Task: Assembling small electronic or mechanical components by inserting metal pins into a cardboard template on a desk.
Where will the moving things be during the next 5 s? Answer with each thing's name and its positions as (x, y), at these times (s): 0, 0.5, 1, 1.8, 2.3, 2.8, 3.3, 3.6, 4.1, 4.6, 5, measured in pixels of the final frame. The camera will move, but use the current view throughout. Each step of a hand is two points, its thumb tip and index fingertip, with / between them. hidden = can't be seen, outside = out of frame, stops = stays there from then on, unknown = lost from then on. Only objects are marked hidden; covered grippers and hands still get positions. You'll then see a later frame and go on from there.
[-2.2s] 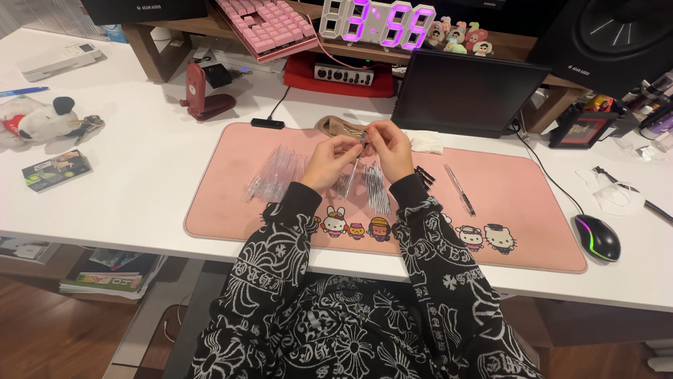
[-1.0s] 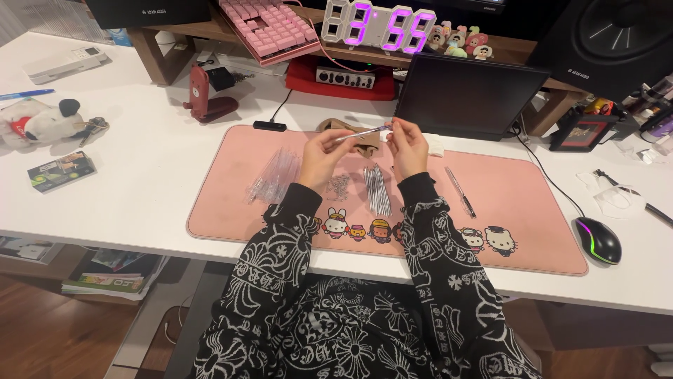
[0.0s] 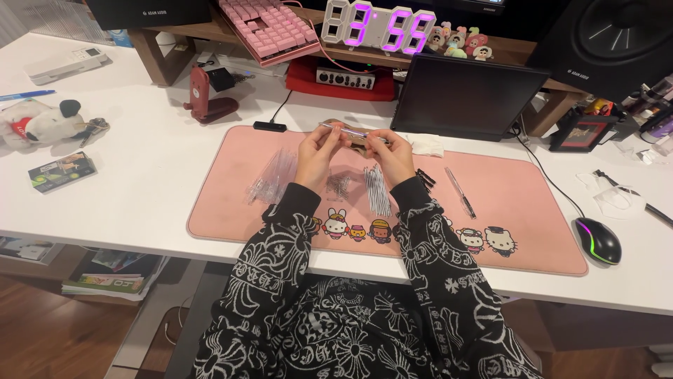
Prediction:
clear pen with black end: (347, 131) (338, 130) (333, 133) (339, 137) (350, 155) (360, 136) (331, 134) (345, 165) (432, 140) (455, 185) (457, 188)
left hand: (339, 128)/(342, 123) (334, 127)/(339, 125) (326, 124)/(335, 126) (334, 128)/(343, 131) (354, 146)/(358, 160) (340, 127)/(353, 133) (324, 123)/(334, 124) (355, 145)/(360, 155) (341, 135)/(353, 142) (309, 136)/(314, 138) (254, 156)/(246, 158)
right hand: (367, 136)/(366, 133) (370, 133)/(360, 134) (355, 145)/(348, 134) (363, 138)/(342, 134) (368, 133)/(360, 134) (386, 124)/(382, 124) (353, 149)/(347, 141) (371, 142)/(366, 128) (442, 148)/(449, 139) (466, 204)/(474, 203) (456, 204)/(470, 199)

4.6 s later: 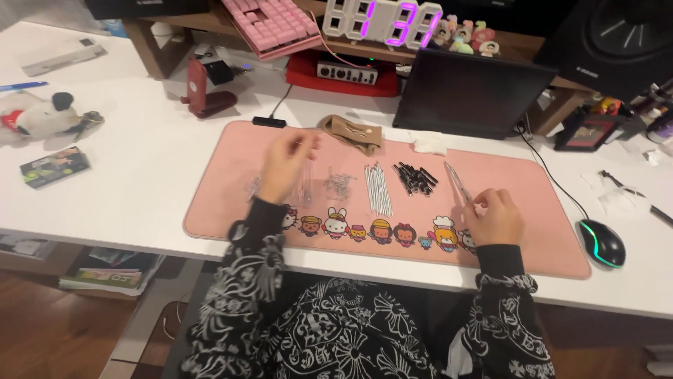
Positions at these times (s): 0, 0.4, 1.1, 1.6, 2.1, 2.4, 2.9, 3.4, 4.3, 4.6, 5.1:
brown printed cloth: (351, 134) (351, 134) (351, 134) (341, 127) (371, 123) (371, 125) (373, 124) (370, 124) stops
clear plastic pen barrel: hidden hidden hidden (259, 142) (354, 109) (364, 126) (379, 120) (379, 115) (378, 117) stops
left hand: (312, 135)/(317, 138) (255, 155)/(248, 156) (257, 173)/(251, 175) (250, 159)/(245, 161) (348, 128)/(348, 127) (363, 139)/(360, 136) (362, 146)/(359, 142) (364, 142)/(359, 135) (360, 139)/(357, 139) (372, 145)/(367, 144) (365, 142)/(360, 142)
right hand: (471, 205)/(479, 205) (461, 205)/(475, 201) (373, 154)/(378, 140) (345, 132)/(347, 128) (374, 120)/(376, 114) (367, 124)/(368, 120) (374, 118)/(369, 119) (366, 123)/(362, 126) (365, 124)/(360, 127) (384, 116)/(378, 115) (373, 122)/(366, 125)

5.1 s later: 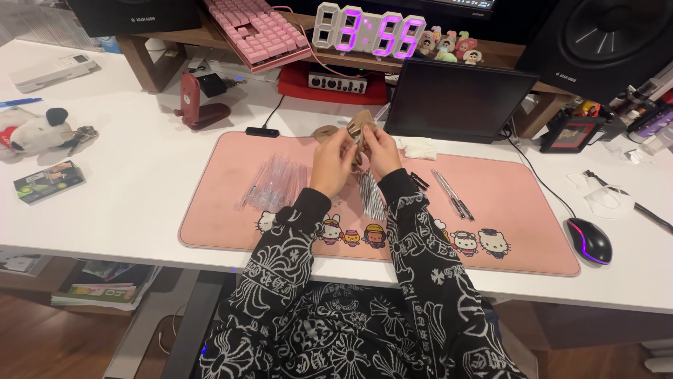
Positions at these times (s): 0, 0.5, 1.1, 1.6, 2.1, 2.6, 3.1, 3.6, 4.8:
clear plastic pen barrel: (370, 125) (369, 124) (365, 138) (360, 139) (359, 136) (335, 126) (325, 134) (353, 142) (355, 143)
left hand: (356, 147)/(352, 146) (360, 150)/(354, 149) (361, 157)/(354, 154) (349, 150)/(346, 148) (348, 143)/(345, 141) (314, 119)/(316, 120) (314, 123)/(318, 124) (359, 149)/(353, 151) (359, 154)/(353, 158)
right hand: (363, 127)/(357, 130) (365, 124)/(359, 124) (383, 121)/(377, 121) (385, 119)/(383, 117) (390, 115)/(387, 112) (362, 124)/(362, 124) (356, 129)/(357, 123) (358, 127)/(356, 126) (365, 123)/(360, 125)

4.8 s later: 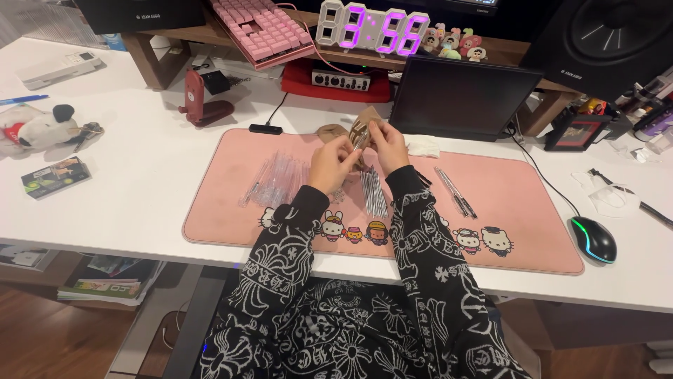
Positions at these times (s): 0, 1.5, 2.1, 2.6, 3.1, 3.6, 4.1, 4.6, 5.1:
clear plastic pen barrel: (357, 141) (361, 141) (358, 139) (361, 140) (357, 140) (360, 140) (349, 134) (334, 132) (354, 141)
left hand: (361, 153)/(356, 156) (361, 155)/(356, 159) (360, 149)/(355, 155) (362, 155)/(357, 160) (358, 149)/(352, 154) (363, 156)/(357, 161) (344, 135)/(342, 129) (342, 132)/(342, 128) (352, 141)/(358, 151)
right hand: (367, 121)/(362, 124) (377, 120)/(376, 124) (367, 122)/(364, 125) (380, 119)/(376, 124) (361, 125)/(361, 131) (377, 119)/(376, 121) (370, 122)/(369, 124) stops

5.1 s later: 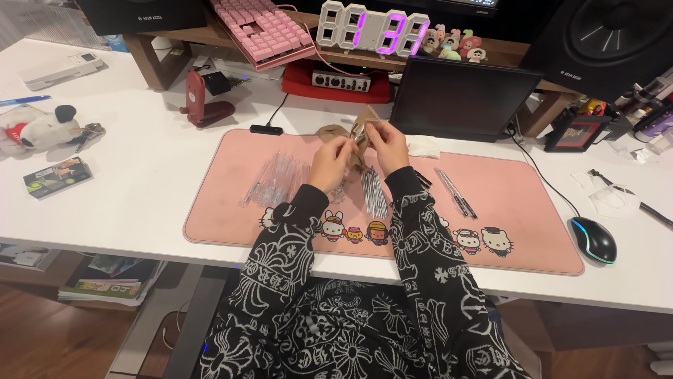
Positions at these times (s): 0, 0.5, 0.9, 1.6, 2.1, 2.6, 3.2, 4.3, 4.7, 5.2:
clear plastic pen barrel: (353, 141) (359, 142) (363, 141) (357, 141) (359, 141) (339, 128) (323, 128) (357, 135) (357, 141) (356, 141)
left hand: (352, 142)/(358, 152) (357, 149)/(357, 151) (356, 146)/(355, 146) (355, 143)/(353, 144) (359, 144)/(356, 146) (335, 126)/(333, 124) (319, 121)/(322, 121) (356, 147)/(356, 150) (357, 151)/(355, 151) (357, 154)/(353, 151)
right hand: (365, 124)/(364, 123) (373, 120)/(369, 123) (384, 115)/(379, 118) (367, 125)/(363, 128) (376, 117)/(370, 121) (364, 122)/(363, 126) (365, 123)/(365, 126) (363, 126)/(360, 129) (373, 121)/(368, 123) (369, 120)/(364, 122)

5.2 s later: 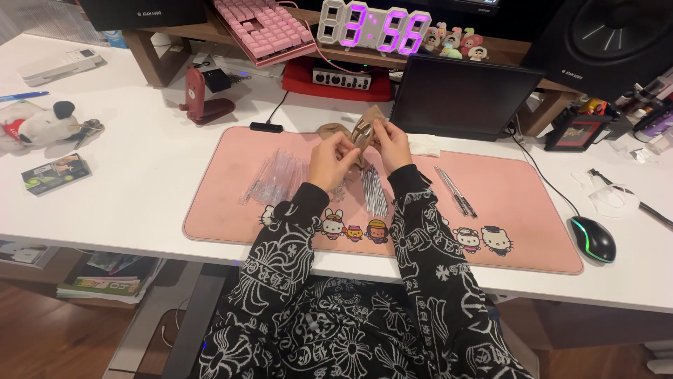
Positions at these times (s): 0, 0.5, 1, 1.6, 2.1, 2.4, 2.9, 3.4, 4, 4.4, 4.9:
brown printed cloth: (363, 132) (361, 130) (370, 129) (349, 132) (347, 140) stops
clear plastic pen barrel: (357, 139) (358, 138) (363, 140) (335, 106) (334, 107) (337, 107) (339, 110) (342, 111) (331, 124) (318, 120) (326, 122)
small metal spring: hidden hidden hidden hidden hidden hidden hidden (352, 156) (369, 131) (368, 129) (363, 129)
left hand: (358, 152)/(354, 149) (358, 150)/(353, 147) (362, 153)/(357, 150) (327, 121)/(325, 120) (328, 121)/(325, 120) (330, 122)/(327, 120) (332, 123)/(328, 122) (335, 122)/(330, 120) (321, 112)/(321, 112) (308, 116)/(311, 116) (315, 118)/(317, 118)
right hand: (371, 118)/(366, 120) (366, 122)/(364, 123) (380, 117)/(379, 117) (361, 132)/(369, 108) (353, 176)/(350, 173) (354, 173)/(354, 171) (350, 171)/(355, 160) (351, 161)/(352, 155) (371, 134)/(370, 124) (371, 128)/(369, 123) (367, 131)/(364, 125)

